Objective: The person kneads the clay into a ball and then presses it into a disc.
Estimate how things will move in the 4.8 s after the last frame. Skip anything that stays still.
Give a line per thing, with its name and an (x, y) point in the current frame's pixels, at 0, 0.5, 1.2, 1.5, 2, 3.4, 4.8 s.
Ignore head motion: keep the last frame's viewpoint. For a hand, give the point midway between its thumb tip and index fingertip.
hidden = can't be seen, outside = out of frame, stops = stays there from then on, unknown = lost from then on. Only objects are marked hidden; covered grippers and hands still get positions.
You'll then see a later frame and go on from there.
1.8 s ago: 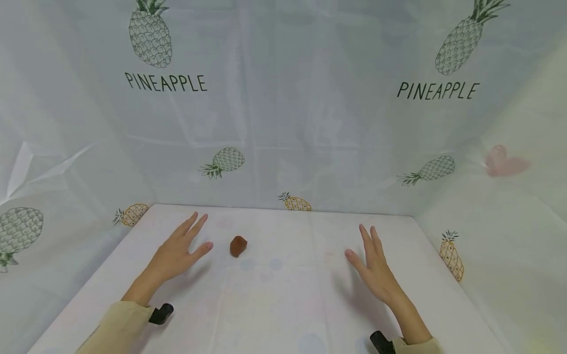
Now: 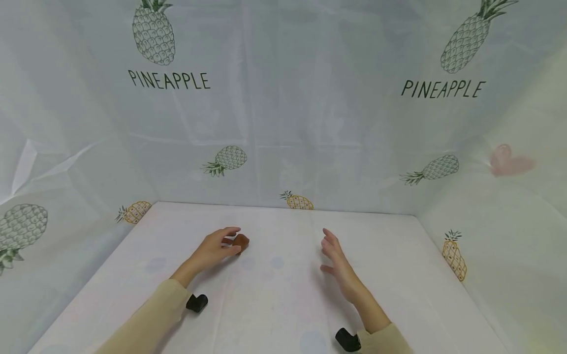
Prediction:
brown lump of clay: (241, 243) (242, 242) (243, 243) (245, 238) (254, 237) (292, 248) (316, 256)
left hand: (238, 242) (242, 243) (243, 242) (247, 240) (254, 238) (294, 247) (319, 256)

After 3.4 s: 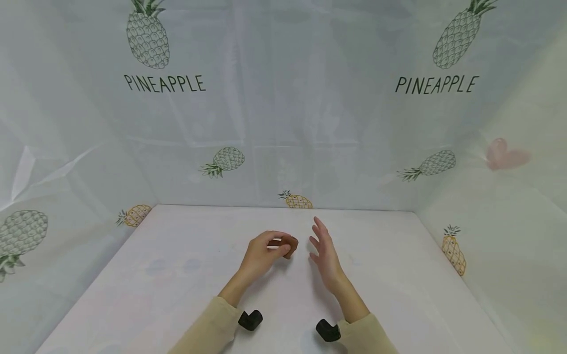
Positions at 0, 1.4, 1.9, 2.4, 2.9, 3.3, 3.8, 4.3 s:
brown lump of clay: (290, 247) (314, 254) (317, 258) (316, 259) (315, 258) (313, 254) (297, 244) (284, 243)
left hand: (292, 246) (318, 254) (320, 257) (318, 251) (312, 243) (305, 235) (277, 225) (265, 219)

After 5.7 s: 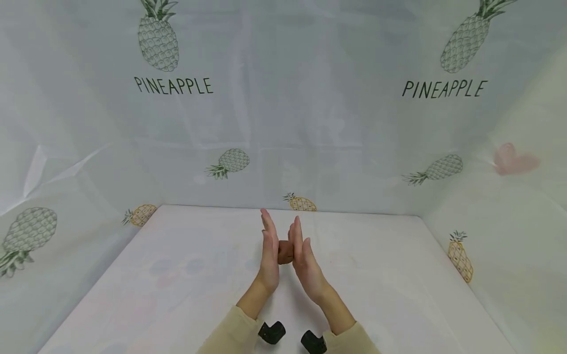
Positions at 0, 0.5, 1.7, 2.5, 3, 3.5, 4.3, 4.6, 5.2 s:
brown lump of clay: (285, 252) (281, 249) (311, 252) (285, 248) (309, 250) (322, 251) (283, 248) (286, 250) (316, 254)
left hand: (263, 221) (263, 218) (293, 230) (266, 217) (296, 231) (305, 237) (258, 214) (265, 218) (298, 231)
right hand: (303, 229) (300, 227) (332, 215) (306, 224) (331, 214) (345, 213) (303, 227) (307, 222) (342, 211)

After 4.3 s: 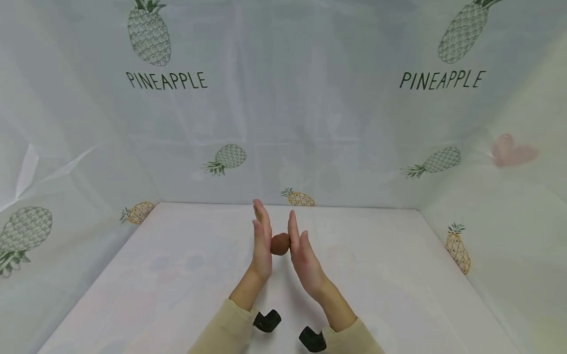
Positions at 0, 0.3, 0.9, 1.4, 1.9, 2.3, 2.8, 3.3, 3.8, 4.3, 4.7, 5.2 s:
brown lump of clay: (280, 244) (282, 245) (313, 249) (311, 250) (292, 251) (289, 250) (311, 254) (299, 254) (282, 252) (293, 252) (307, 254) (295, 254)
left hand: (255, 210) (261, 214) (295, 227) (292, 227) (267, 216) (270, 216) (297, 228) (283, 221) (261, 211) (274, 217) (289, 224) (274, 216)
right hand: (299, 222) (303, 218) (338, 206) (329, 210) (305, 220) (306, 219) (328, 209) (315, 215) (298, 220) (312, 213) (328, 209) (314, 214)

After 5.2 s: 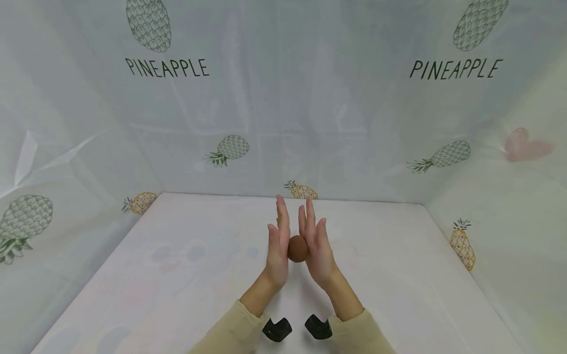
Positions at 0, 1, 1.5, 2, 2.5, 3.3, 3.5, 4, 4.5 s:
brown lump of clay: (298, 249) (297, 248) (297, 250) (286, 250) (285, 248) (304, 253) (303, 253) (287, 250) (290, 248)
left hand: (276, 210) (279, 212) (275, 214) (269, 209) (267, 209) (293, 220) (290, 219) (273, 212) (276, 212)
right hand: (318, 208) (317, 208) (314, 208) (306, 215) (309, 213) (328, 206) (325, 206) (305, 212) (308, 209)

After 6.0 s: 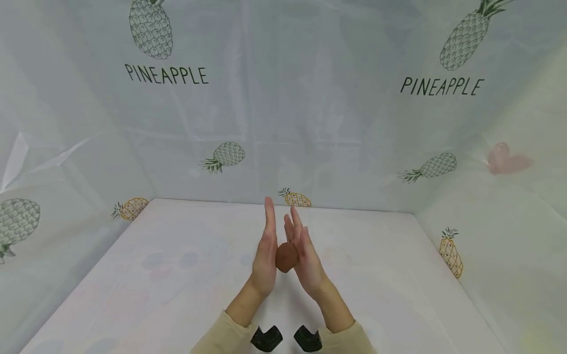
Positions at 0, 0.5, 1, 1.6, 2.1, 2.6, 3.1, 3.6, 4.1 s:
left hand: (268, 216) (261, 212) (281, 221) (282, 222) (264, 212) (268, 216) (284, 223) (277, 220) (271, 218)
right hand: (300, 218) (288, 222) (305, 216) (305, 215) (289, 222) (302, 218) (317, 213) (313, 215) (301, 218)

